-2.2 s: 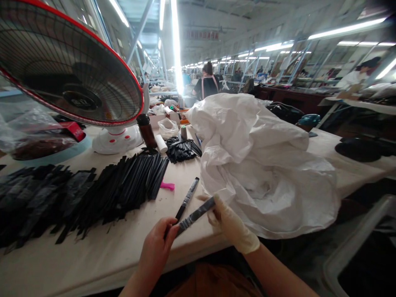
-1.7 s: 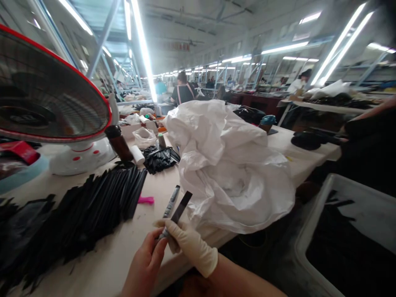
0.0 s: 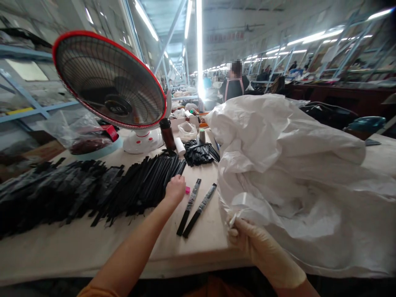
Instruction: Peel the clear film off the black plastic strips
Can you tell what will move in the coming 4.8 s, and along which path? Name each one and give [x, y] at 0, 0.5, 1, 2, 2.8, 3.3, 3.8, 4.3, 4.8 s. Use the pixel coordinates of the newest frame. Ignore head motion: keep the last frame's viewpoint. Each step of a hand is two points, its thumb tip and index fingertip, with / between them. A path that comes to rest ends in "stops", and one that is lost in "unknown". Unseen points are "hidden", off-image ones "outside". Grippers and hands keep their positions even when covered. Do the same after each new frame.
black plastic strip: hidden hidden hidden [207, 213] [211, 211] [199, 196] [197, 196] hidden hidden
black plastic strip: hidden hidden hidden hidden hidden hidden hidden [215, 171] [227, 168]
bunch of black plastic strips: [180, 171] [178, 176] [175, 179] [185, 203] [192, 206] [194, 193] [190, 195] [209, 179] [217, 172]
clear film sleeve: [235, 214] [247, 211] [246, 206] [233, 194] [206, 217] [198, 200] [197, 196] hidden hidden
clear film sleeve: hidden hidden hidden hidden hidden hidden [267, 186] [225, 216] [221, 220]
left hand: [190, 184]/[189, 182] [176, 184]/[172, 179] [172, 189]/[168, 184] [180, 234]/[180, 232] [197, 232]/[192, 233] [193, 206]/[191, 210] [197, 211]/[193, 215] [228, 205]/[219, 204] [221, 203]/[216, 204]
right hand: [234, 218]/[234, 223] [248, 218]/[249, 210] [245, 202]/[243, 206] [236, 186]/[236, 195] [219, 204]/[213, 221] [279, 189]/[274, 193] [265, 186]/[268, 192] [226, 230]/[224, 230] [219, 231]/[217, 235]

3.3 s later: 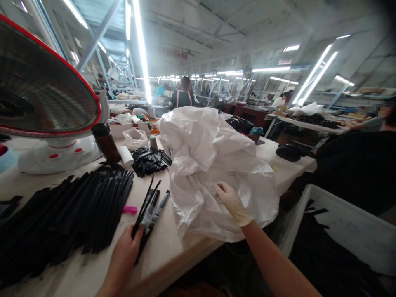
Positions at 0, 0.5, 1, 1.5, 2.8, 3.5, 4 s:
black plastic strip: hidden hidden [161, 180] [171, 175] [165, 232] [149, 205] [148, 208]
bunch of black plastic strips: [143, 210] [135, 213] [155, 190] [162, 181] [150, 227] [133, 214] [143, 203]
clear film sleeve: hidden [208, 184] [173, 224] [168, 229] hidden [143, 218] hidden
left hand: [142, 225]/[140, 231] [143, 230]/[140, 236] [175, 212]/[167, 214] [168, 212]/[162, 214] [153, 254]/[150, 271] [139, 226]/[138, 238] [138, 218]/[138, 221]
right hand: [215, 185]/[214, 189] [207, 184]/[210, 189] [173, 238]/[173, 239] [165, 242]/[165, 248] unknown

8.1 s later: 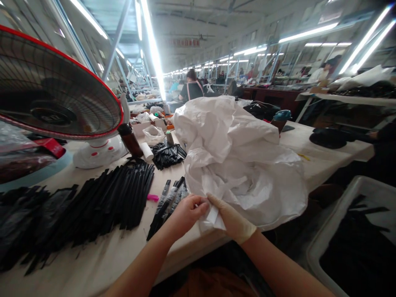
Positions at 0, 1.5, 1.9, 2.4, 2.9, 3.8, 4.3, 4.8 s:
bunch of black plastic strips: hidden [131, 186] [125, 196] [164, 222] [163, 218] [168, 211] [153, 210] [169, 205]
black plastic strip: hidden hidden hidden [187, 215] [183, 211] [187, 205] [169, 207] hidden
bunch of clear film sleeves: [212, 214] [226, 182] [211, 186] [207, 186] [202, 203] [192, 228] [202, 208] [191, 210]
left hand: [208, 205]/[211, 208] [142, 194]/[136, 190] [132, 194]/[131, 194] [172, 235]/[172, 233] [170, 229]/[169, 229] [173, 223]/[170, 229] [166, 213]/[164, 219] [178, 210]/[175, 211]

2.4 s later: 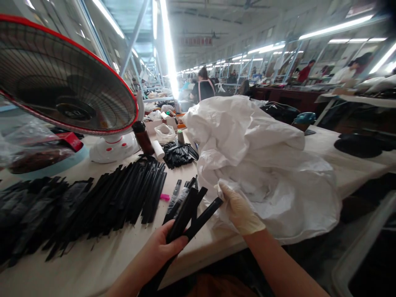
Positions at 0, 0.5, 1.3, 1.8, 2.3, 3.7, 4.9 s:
bunch of black plastic strips: [179, 224] [178, 220] [183, 213] [167, 210] [184, 207] [192, 199] [181, 217]
black plastic strip: [203, 219] [199, 214] [203, 208] [182, 208] hidden hidden hidden
bunch of clear film sleeves: [223, 190] [218, 207] [209, 233] [219, 212] [208, 214] [198, 225] hidden
left hand: [188, 239]/[187, 236] [186, 232]/[184, 231] [189, 226]/[185, 232] [180, 214]/[178, 220] [194, 213]/[190, 213] [202, 208]/[197, 210] [193, 218]/[193, 224]
right hand: [219, 182]/[221, 189] [217, 189]/[218, 196] [212, 198]/[210, 209] [212, 198]/[212, 202] [210, 196]/[202, 201] [200, 207]/[197, 212] unknown

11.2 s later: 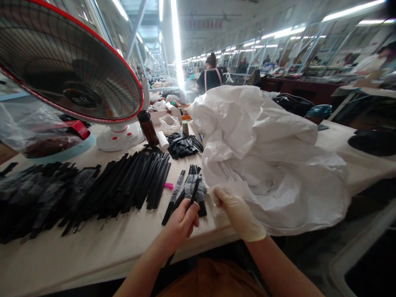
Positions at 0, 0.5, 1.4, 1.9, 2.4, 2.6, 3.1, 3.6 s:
bunch of black plastic strips: [189, 206] [198, 215] [205, 203] [208, 200] [178, 185] [178, 191] [180, 188] hidden
bunch of clear film sleeves: [217, 196] [216, 192] [233, 179] [200, 210] [177, 190] [180, 190] hidden hidden
left hand: [199, 205]/[198, 217] [205, 220]/[208, 235] [192, 221]/[193, 224] [190, 222]/[189, 232] [175, 198]/[175, 207] [178, 191]/[176, 199] [179, 191]/[179, 194] [253, 167]/[246, 165]
right hand: [213, 189]/[215, 202] [216, 187]/[216, 194] [208, 197]/[203, 197] [205, 199]/[192, 197] [253, 184]/[238, 181] [270, 175]/[264, 172] [256, 177]/[255, 176] [267, 176]/[260, 176]

